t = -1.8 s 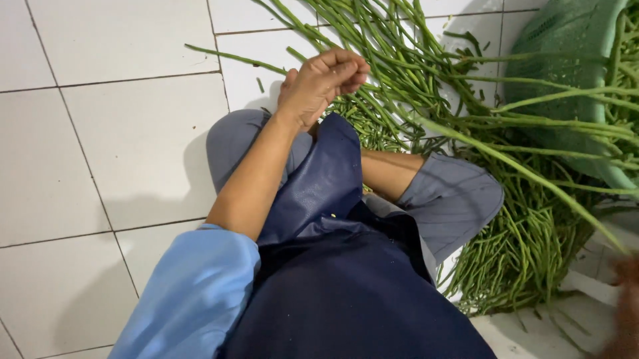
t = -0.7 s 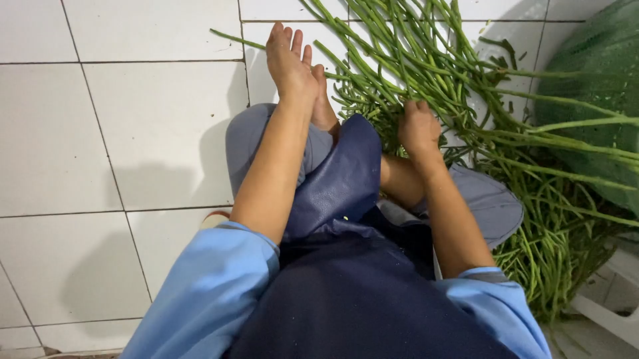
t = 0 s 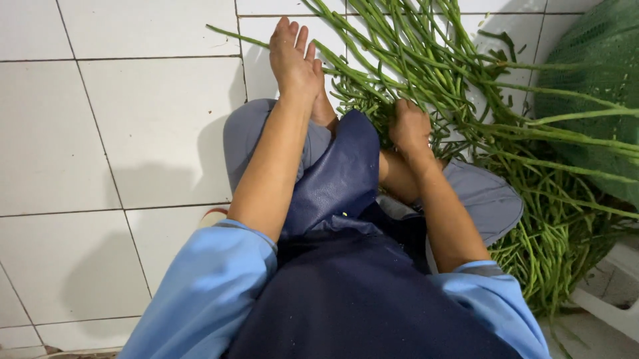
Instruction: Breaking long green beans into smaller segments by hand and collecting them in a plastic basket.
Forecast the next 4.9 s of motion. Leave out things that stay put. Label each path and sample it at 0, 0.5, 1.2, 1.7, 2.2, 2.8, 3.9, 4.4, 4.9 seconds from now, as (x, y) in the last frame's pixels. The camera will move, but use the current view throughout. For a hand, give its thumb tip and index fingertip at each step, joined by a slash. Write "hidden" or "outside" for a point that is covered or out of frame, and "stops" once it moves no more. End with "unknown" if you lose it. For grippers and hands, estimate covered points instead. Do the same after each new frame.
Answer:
small bunch of long green beans: hidden (396, 54) (362, 53) (365, 54) (366, 61) (364, 59) (370, 53) (426, 76) hidden
left hand: (282, 28)/(286, 17) (372, 69)/(377, 79) (369, 49)/(373, 35) (371, 53)/(378, 37) (372, 52)/(378, 37) (371, 51)/(376, 34) (376, 64)/(387, 44) (382, 76)/(394, 47) (339, 32)/(342, 12)
right hand: (397, 117)/(400, 108) (407, 102)/(400, 97) (417, 104)/(386, 107) (405, 118)/(388, 116) (414, 110)/(385, 118) (408, 127)/(388, 120) (396, 124)/(390, 108) (519, 120)/(522, 102) unknown

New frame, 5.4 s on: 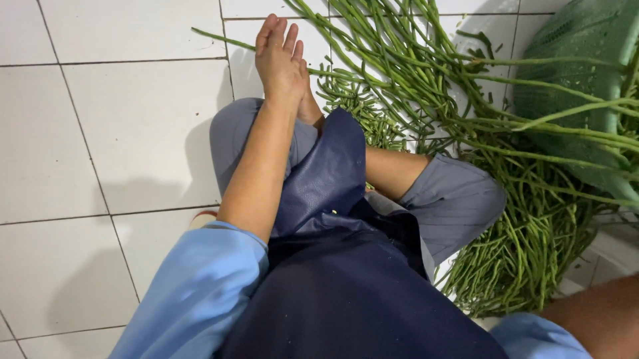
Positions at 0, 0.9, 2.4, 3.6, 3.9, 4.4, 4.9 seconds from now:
bunch of long green beans with a curved tip: hidden hidden (335, 41) (296, 42) (305, 45) (305, 49) (310, 51)
left hand: (276, 30)/(274, 19) (280, 33)/(287, 21) (363, 54)/(371, 58) (288, 19)/(300, 10) (300, 23)/(312, 15) (292, 24)/(301, 14) (297, 24)/(305, 13)
right hand: (623, 143)/(612, 129) (383, 85)/(383, 88) (362, 85)/(360, 73) (389, 120)/(401, 85) (375, 96)/(364, 88) (393, 125)/(374, 115) (395, 137)/(376, 121)

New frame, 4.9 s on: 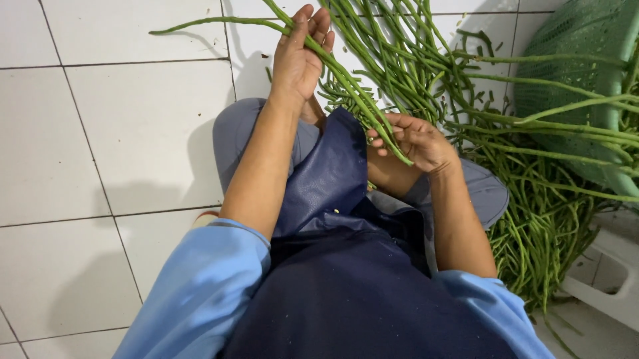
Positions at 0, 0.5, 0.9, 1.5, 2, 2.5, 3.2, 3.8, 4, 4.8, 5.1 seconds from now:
bunch of long green beans with a curved tip: (313, 47) (332, 47) (336, 49) (337, 54) (351, 60) (346, 57) (344, 46) (335, 46) (323, 40) (346, 39) (334, 47)
left hand: (300, 20)/(308, 8) (325, 27)/(330, 8) (336, 39)/(336, 1) (336, 58)/(339, 2) (351, 60)/(357, 34) (354, 52)/(351, 41) (345, 44)/(351, 37) (335, 38)/(341, 31) (319, 29)/(324, 21) (346, 48)/(354, 41) (309, 26)/(319, 22)
right hand: (399, 134)/(379, 118) (384, 139)/(375, 132) (392, 137)/(378, 130) (392, 140)/(387, 123) (395, 121)/(383, 111) (378, 127)/(372, 116) (385, 114)/(374, 104) (389, 114)/(374, 98) (399, 110)/(383, 107) (356, 97)/(357, 66) (386, 133)/(383, 110)

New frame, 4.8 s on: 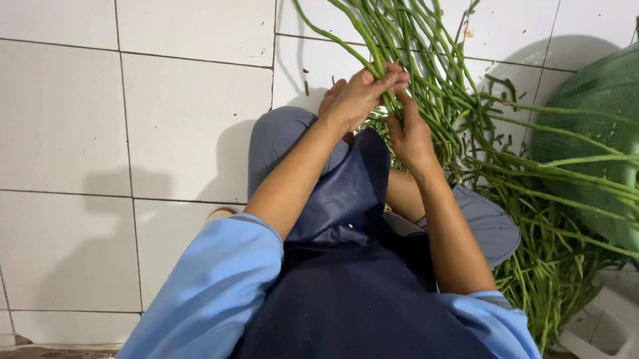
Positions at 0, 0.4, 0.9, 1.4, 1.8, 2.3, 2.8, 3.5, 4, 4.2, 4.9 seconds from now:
bunch of long green beans with a curved tip: (377, 68) (365, 73) (444, 117) outside (585, 128) stops
bunch of long green beans: hidden hidden hidden hidden hidden hidden hidden hidden (442, 22) (406, 53) (375, 52)
left hand: (393, 78)/(399, 72) (361, 53)/(369, 51) (409, 55)/(418, 42) outside (420, 67)/(430, 60) (326, 17)/(337, 9) (318, 18)/(325, 9) (322, 20)/(329, 9) (380, 38)/(394, 41) (389, 34)/(410, 44) (375, 29)/(386, 23)
right hand: (393, 124)/(399, 96) (417, 161)/(418, 139) (594, 244)/(601, 229) outside outside (433, 154)/(429, 143) (413, 93)/(420, 92) (435, 85)/(431, 76) (443, 35)/(444, 27) (419, 53)/(412, 46) (405, 119)/(394, 109)

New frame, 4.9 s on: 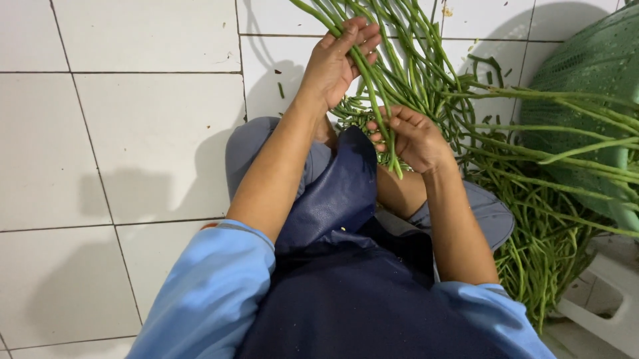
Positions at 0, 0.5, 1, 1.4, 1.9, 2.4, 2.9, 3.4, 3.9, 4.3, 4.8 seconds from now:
bunch of long green beans: (355, 54) (367, 59) (325, 53) (322, 53) (318, 51) (353, 51) (356, 53) (358, 55) (355, 49) (365, 57) (637, 126)
left hand: (352, 30)/(363, 22) (363, 36)/(375, 24) (322, 28)/(322, 12) (324, 33)/(323, 23) (324, 37)/(324, 28) (365, 44)/(372, 37) (368, 44)/(377, 31) (365, 41)/(370, 24) (364, 41)/(370, 23) (341, 32)/(350, 25) (521, 1)/outside
right hand: (392, 119)/(380, 110) (395, 111)/(385, 109) (360, 120)/(351, 107) (424, 111)/(425, 104) (424, 100)/(424, 97) (427, 26)/(414, 23) (393, 69)/(379, 59) (381, 78)/(376, 66) (372, 86)/(381, 60) (394, 128)/(392, 94) outside

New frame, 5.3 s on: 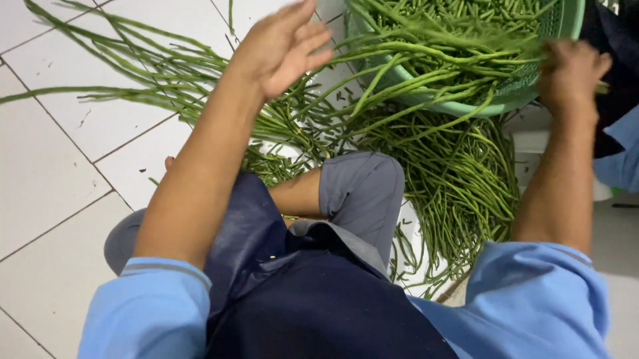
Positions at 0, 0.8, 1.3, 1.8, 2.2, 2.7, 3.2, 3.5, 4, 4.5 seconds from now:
single long green bean: hidden hidden hidden hidden hidden hidden hidden hidden (195, 99) (131, 125)
left hand: (307, 8)/(310, 6) (298, 247)/(303, 240) (277, 221)/(282, 214) (141, 129)/(110, 104) (118, 125)/(89, 99) (120, 111)/(87, 89) (127, 110)/(94, 86) (113, 112)/(90, 94) (172, 116)/(173, 107) (137, 120)/(134, 112)
right hand: (554, 68)/(544, 44) (275, 146)/(259, 144) (276, 157)/(266, 154) (281, 161)/(269, 154) (261, 146)/(253, 140) (253, 138)/(243, 126) (253, 137)/(245, 126) (246, 138)/(244, 127) (236, 125)/(238, 124) (212, 148)/(211, 144)

